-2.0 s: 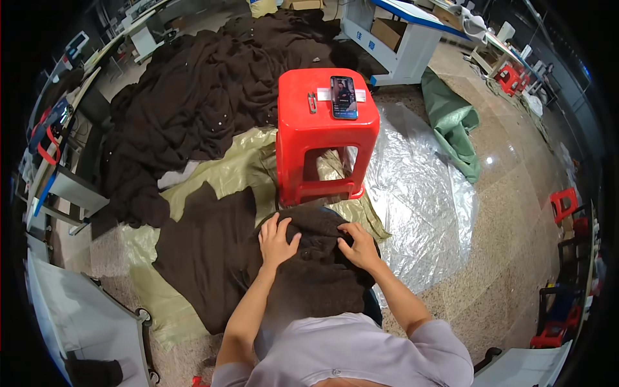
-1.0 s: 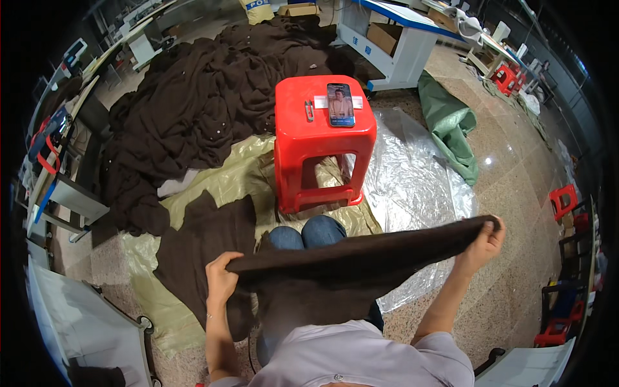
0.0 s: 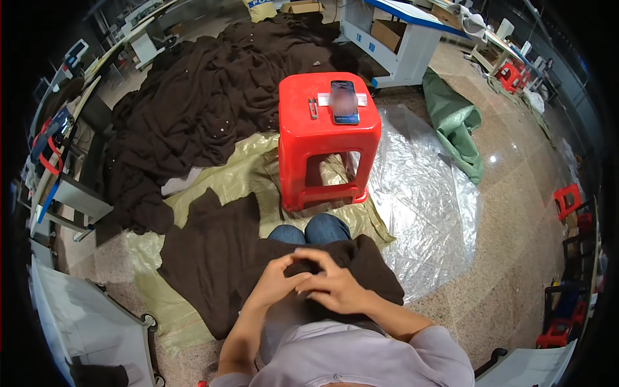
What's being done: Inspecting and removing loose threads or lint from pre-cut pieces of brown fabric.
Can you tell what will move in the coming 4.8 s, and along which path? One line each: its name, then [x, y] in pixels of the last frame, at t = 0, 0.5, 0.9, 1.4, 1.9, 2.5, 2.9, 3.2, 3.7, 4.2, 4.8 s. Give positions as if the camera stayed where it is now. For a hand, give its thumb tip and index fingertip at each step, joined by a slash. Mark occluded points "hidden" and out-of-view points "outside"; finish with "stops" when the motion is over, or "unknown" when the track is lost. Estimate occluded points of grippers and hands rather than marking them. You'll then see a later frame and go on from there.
brown knit cardigan: [334, 274] [327, 281] [332, 277] [333, 271] [328, 274] [321, 285] [322, 282] [326, 276] [314, 283] [318, 283] [317, 278]
left hand: [310, 274]/[308, 263] [292, 275]/[290, 267] [280, 253]/[282, 248] [294, 267]/[291, 262] [290, 279]/[291, 272] [294, 284]/[295, 276] [294, 281]/[293, 274] [289, 278]/[288, 272] [267, 280]/[267, 271] [306, 280]/[301, 277] [299, 281]/[297, 273]
right hand: [311, 295]/[302, 288] [314, 279]/[309, 270] [301, 289]/[295, 283] [297, 309]/[289, 302] [303, 284]/[299, 278] [305, 290]/[310, 282] [304, 284]/[306, 280] [301, 280]/[308, 276] [338, 260]/[332, 252] [307, 284]/[301, 259] [305, 269]/[311, 269]

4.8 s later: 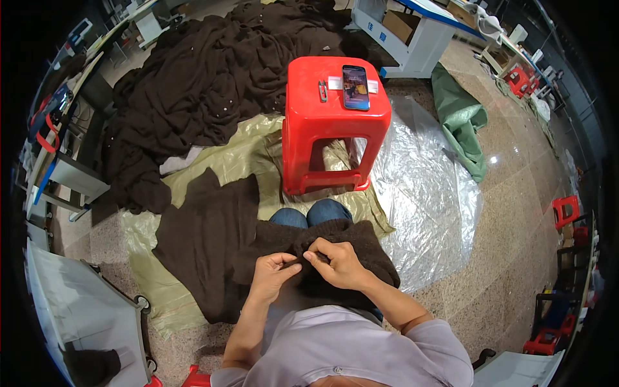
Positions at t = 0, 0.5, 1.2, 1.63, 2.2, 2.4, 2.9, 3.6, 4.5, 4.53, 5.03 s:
brown knit cardigan: [319, 266] [324, 262] [314, 267] [309, 274] [305, 271] [303, 269] [308, 269] [306, 271] [312, 265] [313, 267] [317, 263]
left hand: [299, 268]/[298, 260] [280, 238]/[283, 232] [290, 235]/[295, 233] [301, 246]/[300, 240] [298, 256]/[292, 251] [295, 259]/[292, 257] [263, 259]/[265, 256] [292, 255]/[291, 248] [258, 250]/[262, 240] [256, 253]/[261, 243] [251, 241]/[257, 236]
right hand: [308, 256]/[314, 256] [299, 271]/[304, 261] [342, 258]/[333, 249] [321, 254]/[311, 247] [310, 270]/[315, 265] [308, 268]/[311, 264] [350, 225]/[348, 212] [294, 246]/[299, 244] [340, 244]/[336, 231] [345, 244]/[340, 232] [354, 241]/[349, 227]

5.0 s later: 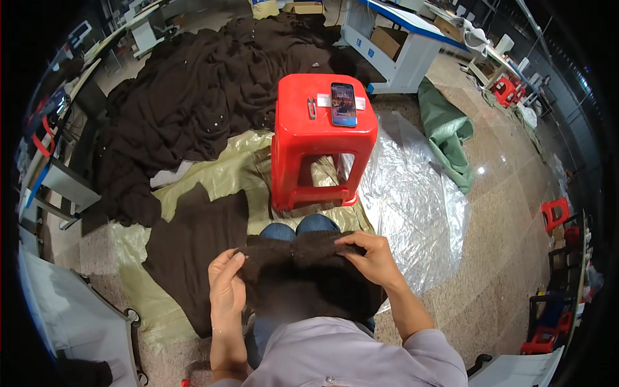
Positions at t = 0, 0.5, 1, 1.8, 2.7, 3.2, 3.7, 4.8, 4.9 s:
brown knit cardigan: [308, 276] [309, 276] [309, 285] [299, 282] [295, 285] [296, 284] [299, 280] [296, 284] [295, 282]
left hand: [242, 255]/[248, 250] [280, 261]/[282, 257] [284, 264]/[289, 261] [287, 276]/[286, 273] [271, 270]/[273, 266] [274, 269]/[272, 262] [234, 268]/[238, 259] [286, 282]/[284, 277] [280, 276]/[279, 273]
right hand: [342, 254]/[338, 240] [334, 270]/[326, 257] [307, 278]/[300, 269] [301, 288]/[300, 279] [284, 274]/[282, 266] [280, 275]/[282, 273] [341, 257]/[334, 247] [307, 281]/[294, 275] [297, 281]/[298, 276]

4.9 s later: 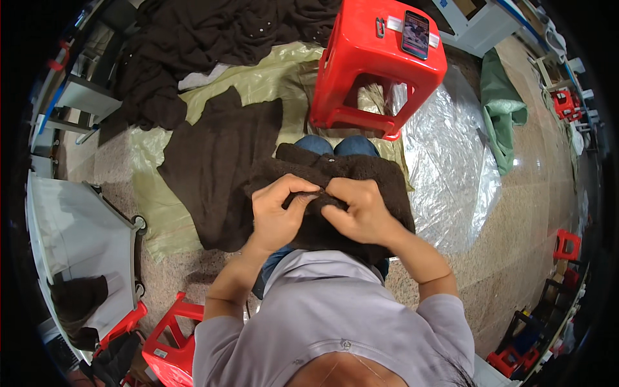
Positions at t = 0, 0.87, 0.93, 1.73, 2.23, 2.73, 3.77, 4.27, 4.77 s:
brown knit cardigan: [329, 205] [324, 206] [322, 205] [303, 200] [196, 14] hidden hidden hidden hidden
brown knit cardigan: [217, 162] [217, 162] [217, 162] [217, 162] [217, 162] [217, 172] [210, 175] [280, 172] [341, 256]
left hand: [312, 193]/[313, 189] [314, 195]/[324, 183] [313, 207]/[312, 163] [212, 211]/[212, 201] [230, 208]/[228, 207] [251, 225]/[239, 239] [217, 191]/[225, 194] [223, 191]/[215, 186] [201, 218]/[207, 183]
right hand: [332, 204]/[335, 199] [334, 223]/[327, 209] [354, 238]/[351, 222] [295, 131]/[273, 118] outside [352, 189]/[346, 165] [244, 191]/[216, 186] [362, 157]/[355, 122] unknown

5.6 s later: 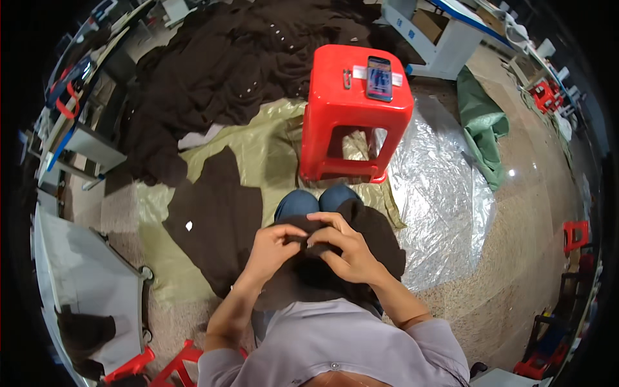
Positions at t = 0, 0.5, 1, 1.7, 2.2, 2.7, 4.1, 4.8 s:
brown knit cardigan: [334, 256] [353, 244] [345, 235] [316, 250] [307, 250] [307, 251] [317, 248] [318, 248]
left hand: [301, 246]/[305, 235] [294, 231]/[296, 225] [290, 244]/[297, 239] [296, 248]/[297, 240] [295, 246]/[296, 241] [271, 234]/[274, 233] [299, 228]/[298, 222] [301, 236]/[301, 230]
right hand: [323, 252]/[313, 243] [298, 259]/[297, 251] [304, 260]/[300, 252] [303, 253]/[302, 243] [308, 252]/[317, 252] [342, 229]/[339, 217] [302, 233]/[305, 231] [305, 225]/[309, 227]

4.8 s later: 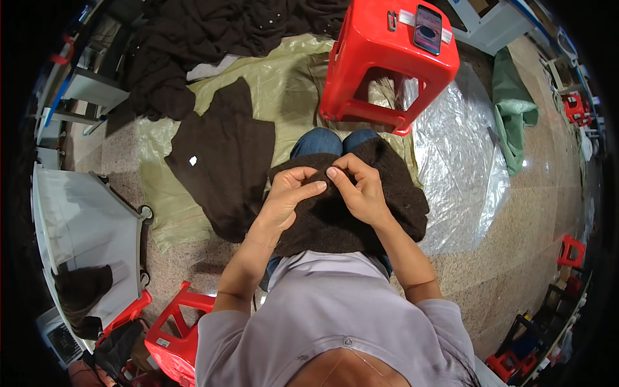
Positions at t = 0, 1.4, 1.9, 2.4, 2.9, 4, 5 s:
left hand: [324, 184]/[324, 176] [302, 164]/[304, 158] [282, 164]/[292, 161] [328, 178]/[333, 174] [326, 194]/[327, 185] [320, 197]/[321, 194] [322, 195]/[321, 189]
right hand: [330, 171]/[334, 174] [328, 182]/[332, 174] [412, 180]/[410, 167] [345, 202]/[344, 192] [349, 204]/[338, 188] [335, 216]/[343, 209] [341, 203]/[342, 192]

